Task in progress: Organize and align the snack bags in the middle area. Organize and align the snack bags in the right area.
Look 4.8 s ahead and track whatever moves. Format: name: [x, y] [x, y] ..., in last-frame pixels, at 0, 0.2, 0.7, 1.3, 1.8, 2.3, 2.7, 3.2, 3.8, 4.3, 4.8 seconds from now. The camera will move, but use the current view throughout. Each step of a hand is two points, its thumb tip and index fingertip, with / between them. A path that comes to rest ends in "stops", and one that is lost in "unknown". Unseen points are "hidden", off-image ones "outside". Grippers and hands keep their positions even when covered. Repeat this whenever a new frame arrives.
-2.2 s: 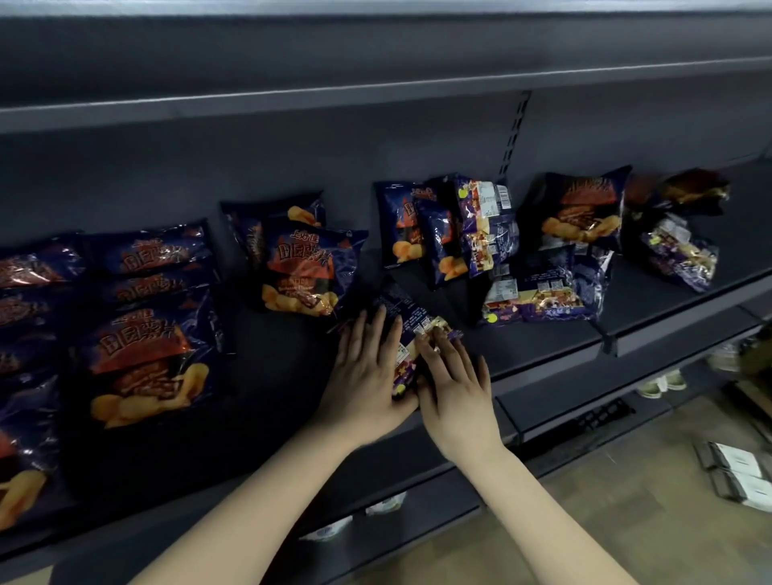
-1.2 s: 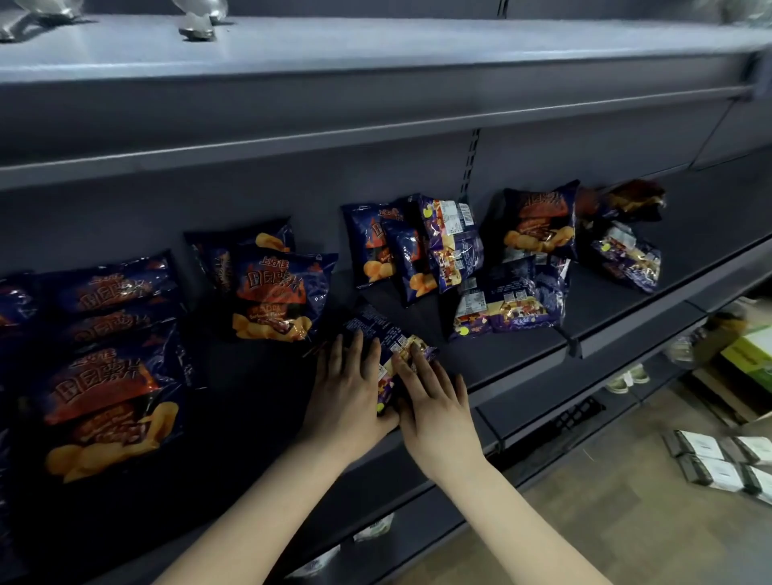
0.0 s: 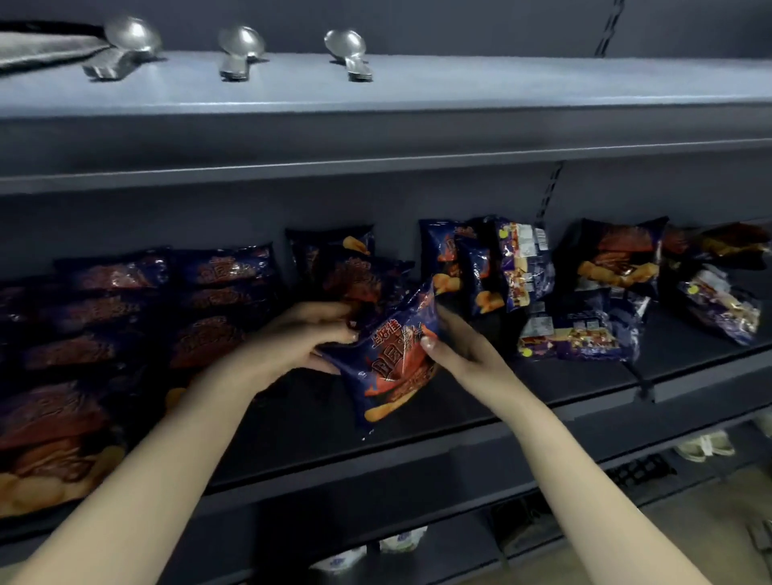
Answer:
dark blue chip bag: [388, 357] [332, 418] [209, 399] [224, 392] [230, 391] [229, 393] [220, 400] stops
left hand: [363, 340]/[370, 313] [294, 385]/[313, 357] [157, 391]/[151, 343] [202, 408]/[186, 364] [203, 403]/[185, 358] [202, 411]/[175, 362] [55, 456]/outside outside outside outside outside
right hand: [417, 334]/[418, 300] [349, 384]/[333, 366] [226, 387]/[234, 368] [204, 421]/[208, 359] [210, 414]/[217, 360] [209, 420]/[215, 359] [44, 480]/[41, 410] outside [3, 479]/[17, 419] [0, 479]/[18, 419] outside/[12, 390]

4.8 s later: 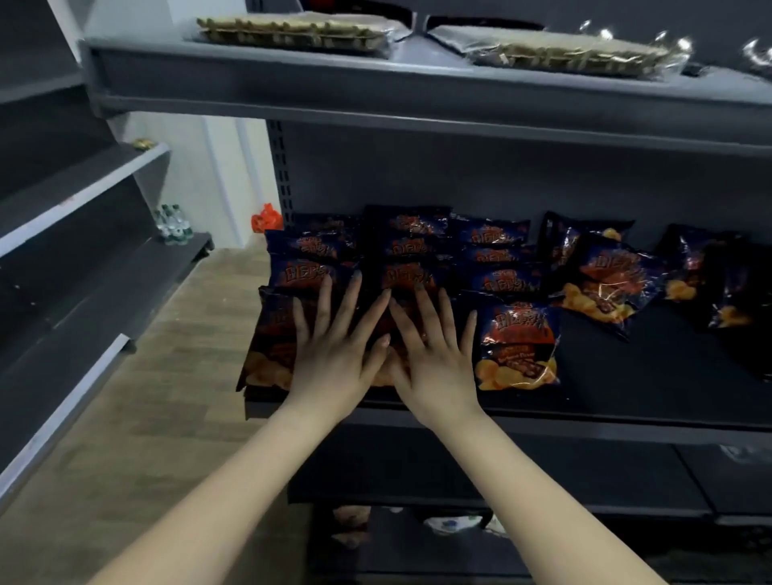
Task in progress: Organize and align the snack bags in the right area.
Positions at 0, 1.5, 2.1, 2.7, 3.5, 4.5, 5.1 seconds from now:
dark blue chip bag: [609, 283] [609, 283] [599, 275] [614, 272] [695, 226] stops
dark blue chip bag: [584, 235] [584, 235] [584, 235] [584, 235] [565, 227] [666, 226] [577, 275]
left hand: [388, 334]/[382, 287] [670, 381]/[642, 342] [665, 377]/[626, 340] [659, 374]/[633, 335] [650, 383]/[619, 360] [655, 378]/[628, 348] [661, 376]/[628, 344]
right hand: [386, 344]/[394, 299] [660, 347]/[684, 319] [612, 312]/[631, 280] [587, 282]/[593, 265] [599, 222]/[592, 210] [720, 240]/[717, 248] [624, 259]/[613, 282]

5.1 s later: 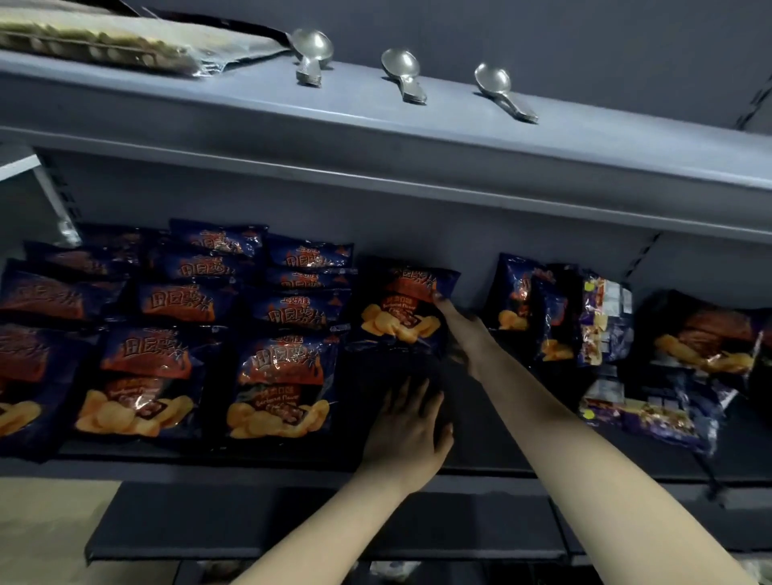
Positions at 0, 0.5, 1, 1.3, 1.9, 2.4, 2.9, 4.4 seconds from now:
dark blue chip bag: [405, 303] [401, 304] [420, 309] [436, 317] [420, 307] [407, 301] [401, 304] [408, 309]
left hand: [453, 417]/[440, 380] [450, 416]/[441, 379] [430, 369]/[401, 317] [416, 315]/[373, 312] [398, 313]/[376, 292] [388, 314]/[356, 299] [400, 326]/[356, 301] [655, 414]/[675, 371]
right hand: [431, 289]/[446, 311] [409, 299]/[407, 309] [428, 309]/[429, 302] [444, 316]/[452, 298] [431, 325]/[436, 293] [429, 321]/[446, 298] [420, 322]/[430, 301] [727, 412]/[750, 383]

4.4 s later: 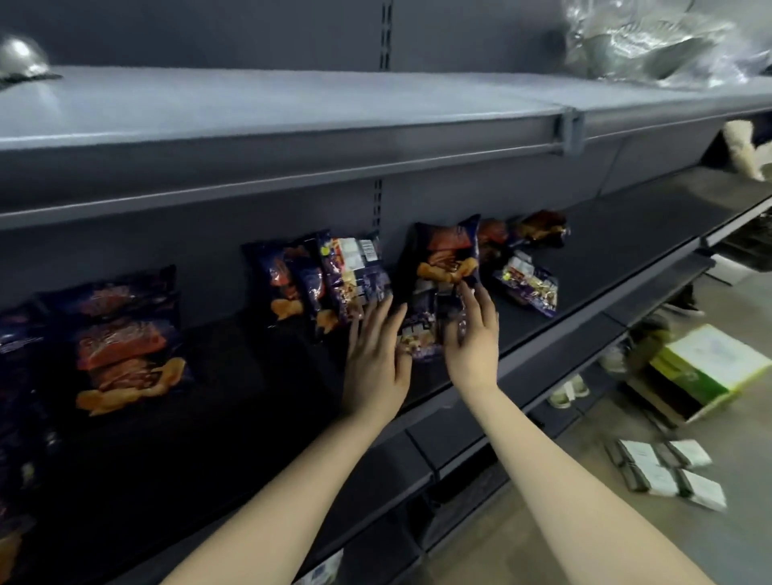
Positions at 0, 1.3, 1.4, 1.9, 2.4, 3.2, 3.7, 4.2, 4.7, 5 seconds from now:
dark blue chip bag: [444, 314] [430, 315] [431, 315] [450, 248] [397, 226] [157, 415] [154, 399] [121, 405] [113, 405] [129, 400]
left hand: [398, 346]/[401, 301] [447, 339]/[414, 288] [447, 339]/[414, 289] [430, 272]/[407, 229] [373, 254]/[340, 245] [109, 414]/[42, 349] [165, 458]/[139, 380] [178, 461]/[130, 417] [184, 456]/[130, 413] [306, 360]/[277, 314]
right hand: [454, 315]/[461, 285] [438, 332]/[425, 291] [438, 332]/[426, 292] [471, 238]/[470, 215] [430, 238]/[431, 233] [176, 421]/[156, 364] [165, 404]/[185, 360] [164, 397]/[185, 347] [174, 382]/[191, 333] [304, 308]/[302, 277]

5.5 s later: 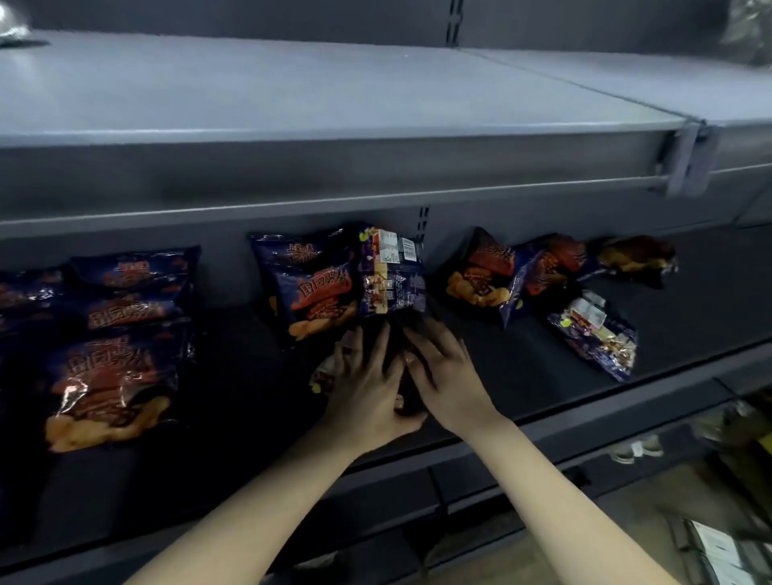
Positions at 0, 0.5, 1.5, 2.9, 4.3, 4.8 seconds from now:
dark blue chip bag: [365, 372] [368, 370] [266, 390] outside [106, 419] [103, 425]
left hand: [424, 413]/[397, 357] [418, 394]/[414, 337] [216, 362]/[260, 345] outside [73, 447]/outside [78, 468]/[38, 402]
right hand: [410, 353]/[404, 323] [423, 366]/[415, 332] [311, 346]/[303, 325] [31, 479]/[58, 410] [116, 431]/[149, 389] [102, 456]/[187, 356]

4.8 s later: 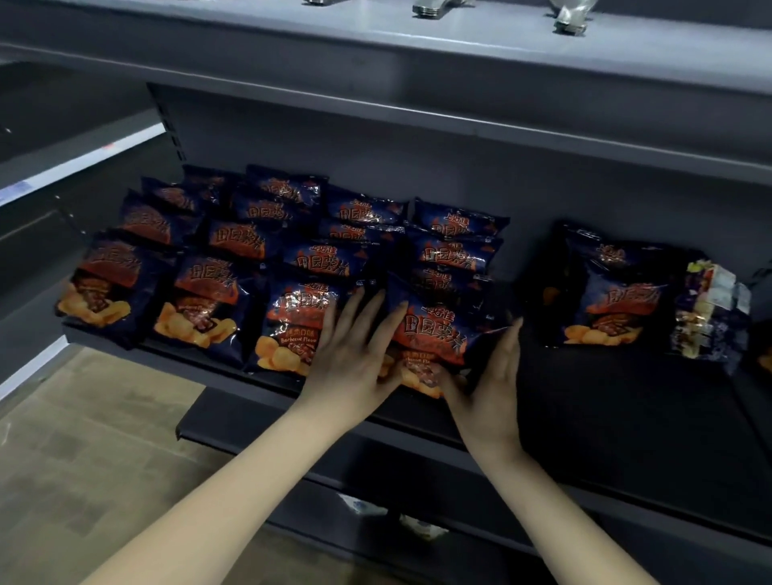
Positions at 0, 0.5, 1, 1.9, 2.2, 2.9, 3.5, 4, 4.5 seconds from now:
dark blue chip bag: [432, 341] [421, 356] [418, 351] [418, 349] [423, 353] [423, 353] [423, 353] hidden hidden
left hand: [404, 365]/[398, 303] [399, 378]/[398, 315] [396, 369]/[395, 314] [396, 368]/[393, 317] [415, 362]/[416, 301] [625, 378]/[637, 315] [770, 425]/outside outside outside
right hand: [430, 365]/[513, 316] [411, 393]/[447, 324] [413, 387]/[450, 323] [414, 384]/[450, 322] [439, 382]/[466, 325] [650, 385]/[670, 336] outside outside outside

